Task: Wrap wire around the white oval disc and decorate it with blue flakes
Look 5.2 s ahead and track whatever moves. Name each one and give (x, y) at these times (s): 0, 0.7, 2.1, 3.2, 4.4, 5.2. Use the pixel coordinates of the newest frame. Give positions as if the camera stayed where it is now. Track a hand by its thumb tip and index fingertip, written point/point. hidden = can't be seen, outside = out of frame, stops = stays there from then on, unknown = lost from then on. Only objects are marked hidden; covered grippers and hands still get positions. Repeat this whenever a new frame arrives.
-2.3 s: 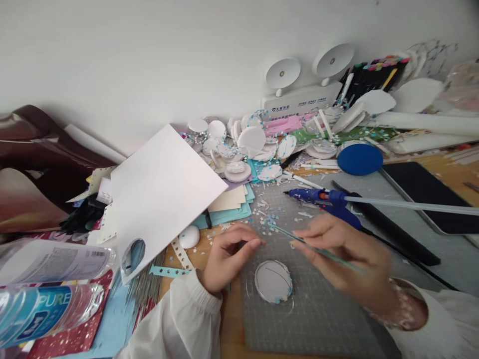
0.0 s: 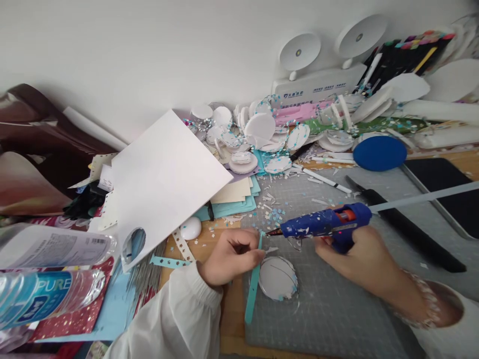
teal tweezers: (254, 279) (254, 279) (247, 272) (255, 271) (335, 223) (337, 221)
blue hot glue gun: (332, 223) (329, 222) (344, 191) stops
white oval disc with wire and blue flakes: (278, 278) (278, 278) (278, 278) (278, 278) (274, 290) (265, 278)
left hand: (273, 252)/(242, 262) (268, 255)/(242, 262) (257, 241)/(238, 256) (255, 231)/(241, 253) (280, 268)/(272, 273) (269, 251)/(267, 264)

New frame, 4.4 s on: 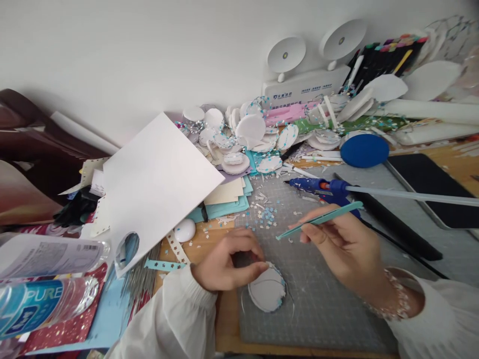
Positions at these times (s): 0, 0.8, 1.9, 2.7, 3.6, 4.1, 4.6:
teal tweezers: (320, 219) (322, 218) (324, 223) (323, 229) (320, 221) (307, 220) (300, 227)
white oval disc with wire and blue flakes: (267, 287) (257, 276) (272, 259) (273, 260) (270, 258) (263, 272) (263, 272)
left hand: (271, 265)/(264, 271) (260, 250)/(258, 263) (262, 252)/(264, 254) (263, 253)/(263, 255) (261, 250)/(261, 251) (263, 245)/(261, 242) (256, 234)/(255, 238)
right hand: (303, 225)/(301, 226) (309, 219)/(309, 224) (306, 227)/(306, 230) (301, 233)/(300, 235) (302, 227)/(299, 224) (291, 224)/(290, 224) (286, 233)/(282, 226)

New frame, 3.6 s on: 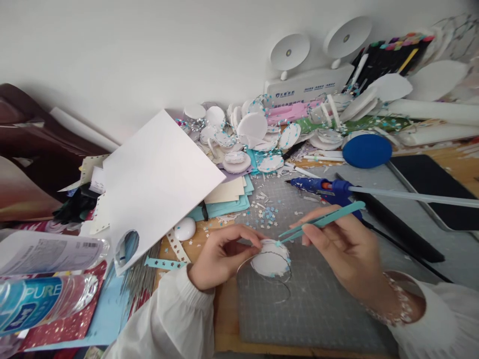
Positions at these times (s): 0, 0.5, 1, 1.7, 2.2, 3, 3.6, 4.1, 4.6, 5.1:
teal tweezers: (323, 221) (308, 220) (301, 227) (318, 217) (310, 221) (328, 212) (325, 213) (321, 218) (306, 228) (301, 230)
white oval disc with wire and blue flakes: (270, 258) (263, 272) (263, 272) (263, 272) (263, 272) (263, 272) (263, 272) (265, 261) (262, 264) (262, 266)
left hand: (262, 250)/(262, 251) (263, 245)/(261, 242) (256, 234)/(255, 238) (255, 234)/(249, 243) (261, 241)/(261, 230) (247, 227)/(254, 223) (261, 248)/(264, 244) (263, 248)/(260, 248) (262, 254)/(259, 252) (263, 254)/(261, 252)
right hand: (304, 227)/(301, 225) (293, 224)/(291, 225) (287, 233)/(283, 227) (300, 223)/(298, 218) (293, 226)/(292, 221) (312, 216)/(309, 211) (307, 218)/(304, 213) (306, 223)/(303, 220) (293, 233)/(292, 234) (287, 235)/(288, 235)

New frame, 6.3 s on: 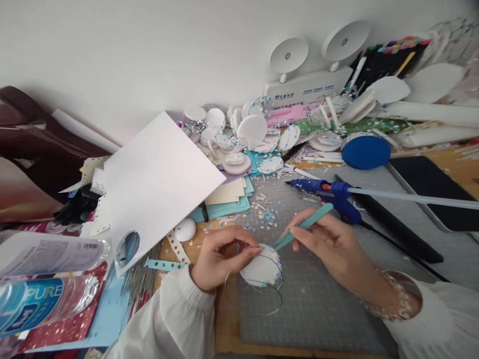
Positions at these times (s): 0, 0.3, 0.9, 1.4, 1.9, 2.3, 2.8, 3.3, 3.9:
teal tweezers: (303, 225) (304, 227) (319, 211) (308, 232) (302, 231) (302, 240) (306, 235) (304, 238) (308, 233)
white oval disc with wire and blue flakes: (260, 265) (260, 262) (256, 256) (265, 275) (262, 280) stops
left hand: (261, 250)/(257, 251) (260, 248)/(257, 248) (256, 235)/(252, 236) (269, 260)/(279, 259) (261, 250)/(270, 251) (257, 234)/(257, 230) (258, 236)/(258, 241) (260, 240)/(260, 243) (257, 237)/(255, 239)
right hand: (293, 229)/(293, 231) (291, 230)/(294, 233) (307, 214)/(308, 211) (288, 229)/(291, 231) (282, 228)/(282, 231) (290, 241)/(291, 245) (294, 237)/(301, 235) (287, 241)/(294, 241) (293, 237)/(301, 235)

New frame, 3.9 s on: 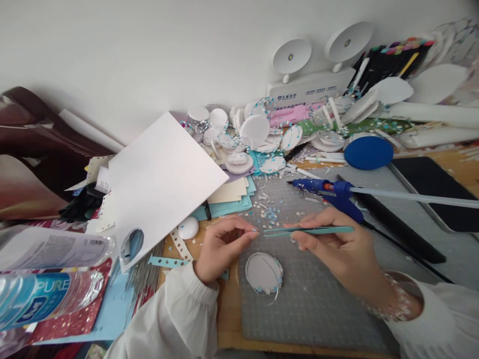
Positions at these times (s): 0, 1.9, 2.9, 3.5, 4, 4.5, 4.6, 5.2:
teal tweezers: (309, 231) (311, 287) (238, 257) (244, 256) stops
blue hot glue gun: (332, 190) (332, 190) (329, 193) (326, 206) (321, 211) (322, 212) (322, 211) (324, 206)
left hand: (259, 235)/(257, 237) (264, 255)/(273, 254) (238, 221)/(242, 236) (256, 232)/(253, 248) (260, 236)/(256, 252) stops
right hand: (295, 235)/(303, 233) (302, 294)/(285, 299) (330, 208)/(332, 205) (311, 220)/(321, 231) (310, 225)/(320, 235) (312, 225)/(324, 238) (311, 224)/(323, 238) (314, 215)/(323, 223)

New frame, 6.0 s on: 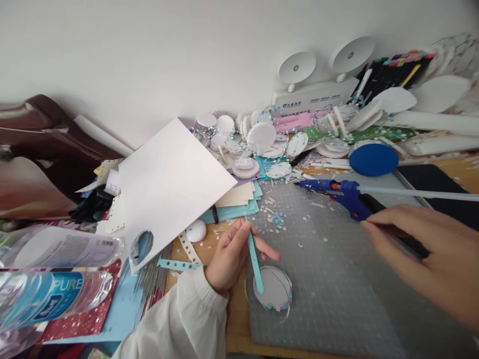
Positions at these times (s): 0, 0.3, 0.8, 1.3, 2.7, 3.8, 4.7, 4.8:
teal tweezers: (254, 257) (253, 251) (292, 229) (327, 226) (334, 246) (312, 236) (307, 237) (307, 236)
white oval disc with wire and blue flakes: (273, 288) (273, 288) (273, 288) (275, 286) (279, 266) stops
left hand: (250, 220)/(256, 234) (244, 218)/(252, 227) (261, 228)/(265, 246) (275, 284)/(268, 263) (282, 261)/(274, 254) stops

